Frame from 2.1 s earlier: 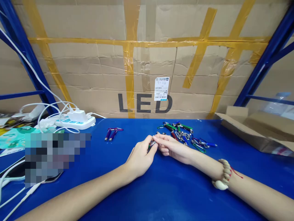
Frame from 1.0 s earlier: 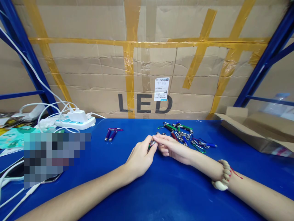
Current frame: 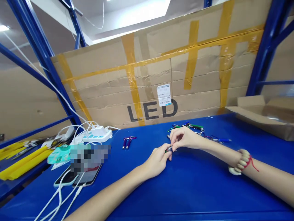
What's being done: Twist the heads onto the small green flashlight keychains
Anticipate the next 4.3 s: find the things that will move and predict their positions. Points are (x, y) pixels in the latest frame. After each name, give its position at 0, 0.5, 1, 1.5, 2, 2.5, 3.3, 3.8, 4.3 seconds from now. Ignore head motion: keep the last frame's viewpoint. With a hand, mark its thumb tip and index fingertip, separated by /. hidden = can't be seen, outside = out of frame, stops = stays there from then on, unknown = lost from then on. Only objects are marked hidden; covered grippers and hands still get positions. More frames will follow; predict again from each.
green flashlight body: (168, 150) (167, 150) (164, 147) (164, 149) (165, 151) (166, 148) (161, 145) stops
small metal flashlight head: hidden hidden hidden hidden hidden (197, 132) (165, 141) stops
left hand: (170, 151)/(174, 156) (171, 151)/(176, 154) (169, 146)/(173, 151) (170, 147)/(174, 143) (170, 148)/(175, 145) (169, 148)/(174, 145) (165, 143)/(167, 146) stops
right hand: (171, 150)/(172, 147) (170, 150)/(174, 151) (166, 141)/(171, 147) (186, 127)/(193, 127) (200, 129)/(202, 127) (200, 137)/(197, 136) (164, 140)/(163, 144) (164, 142)/(162, 139) (163, 141)/(164, 141)

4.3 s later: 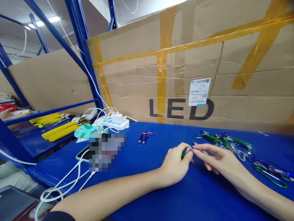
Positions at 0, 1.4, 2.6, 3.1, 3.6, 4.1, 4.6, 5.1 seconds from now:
green flashlight body: (185, 153) (190, 155) (196, 168) (192, 160) (187, 156) (195, 164) (192, 161) (190, 160)
small metal flashlight head: (192, 148) (201, 153) (208, 170) (206, 160) (200, 154) (210, 167) (205, 163) (201, 161)
left hand: (192, 152)/(196, 154) (201, 156)/(203, 158) (206, 172)/(211, 183) (203, 162)/(211, 164) (200, 156)/(201, 159) (205, 167)/(205, 170) (203, 165)/(202, 166) (201, 163)/(200, 164)
right hand: (193, 149)/(191, 148) (204, 151)/(199, 155) (209, 173)/(209, 181) (207, 159)/(211, 175) (205, 156)/(202, 153) (210, 171)/(211, 166) (206, 166)/(207, 163) (203, 163)/(203, 160)

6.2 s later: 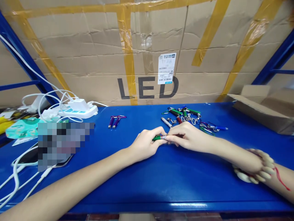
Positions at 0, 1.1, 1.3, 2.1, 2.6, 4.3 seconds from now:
green flashlight body: (158, 138) (157, 133) (154, 131) (159, 137) (157, 134) (156, 133)
small metal flashlight head: (165, 138) (167, 129) (165, 125) (168, 136) (166, 133) hidden
left hand: (167, 139)/(167, 140) (165, 132)/(170, 133) (164, 128)/(167, 131) (166, 139)/(165, 141) (166, 134)/(164, 137) (165, 128)/(165, 132)
right hand: (164, 138)/(174, 146) (165, 129)/(172, 138) (167, 125)/(166, 125) (168, 134)/(170, 138) (163, 131)/(167, 135) (212, 122)/(213, 120)

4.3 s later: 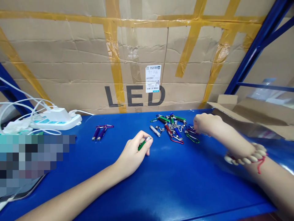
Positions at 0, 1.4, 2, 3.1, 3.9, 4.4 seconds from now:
small metal flashlight head: hidden hidden (184, 128) (150, 139) (153, 129) (150, 132)
right hand: (196, 129)/(197, 127) (188, 120)/(183, 118) (188, 130)/(184, 130) (156, 141)/(146, 139) (160, 132)/(153, 131) (158, 136)/(149, 134)

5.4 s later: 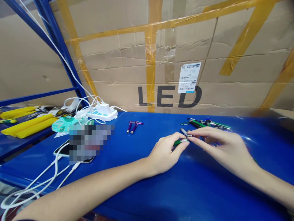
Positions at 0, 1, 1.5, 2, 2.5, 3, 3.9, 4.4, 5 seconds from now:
small metal flashlight head: (188, 137) (189, 137) (189, 138) (188, 139) (191, 141) (196, 143) (189, 141) (187, 140) (183, 143)
left hand: (187, 142)/(190, 143) (185, 139)/(188, 143) (187, 141)/(188, 144) (185, 140)/(187, 141) (189, 143)/(190, 145) (192, 145)/(193, 147) (186, 141)/(189, 144) (184, 138)/(186, 142) (183, 138)/(183, 141)
right hand: (192, 138)/(189, 135) (191, 134)/(189, 136) (191, 135)/(189, 136) (191, 139)/(189, 139) (192, 141)/(191, 142) (195, 140)/(196, 142) (189, 143)/(192, 144) (187, 144)/(188, 146) (187, 145)/(185, 145)

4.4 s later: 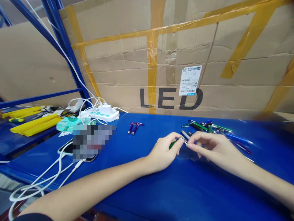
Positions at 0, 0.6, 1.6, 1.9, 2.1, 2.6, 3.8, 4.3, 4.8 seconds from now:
green flashlight body: (174, 144) (174, 142) (177, 142) (178, 141) (178, 142) (180, 144) (180, 152) (180, 147) (176, 144)
small metal flashlight head: (186, 142) (183, 144) (186, 144) (186, 142) (191, 140) (194, 141) (192, 152) (189, 146) (188, 144)
left hand: (184, 140)/(186, 144) (183, 139)/(183, 143) (186, 141)/(187, 142) (185, 139)/(187, 144) (185, 140)/(188, 143) (189, 146)/(193, 146) (189, 153)/(193, 157) (186, 148)/(195, 149) (184, 144)/(190, 151)
right hand: (186, 145)/(188, 147) (186, 147)/(184, 147) (190, 147)/(188, 146) (192, 145)/(187, 144) (195, 140)/(192, 141) (198, 138)/(195, 141) (190, 152)/(195, 154) (187, 147)/(193, 155) (190, 144)/(191, 139)

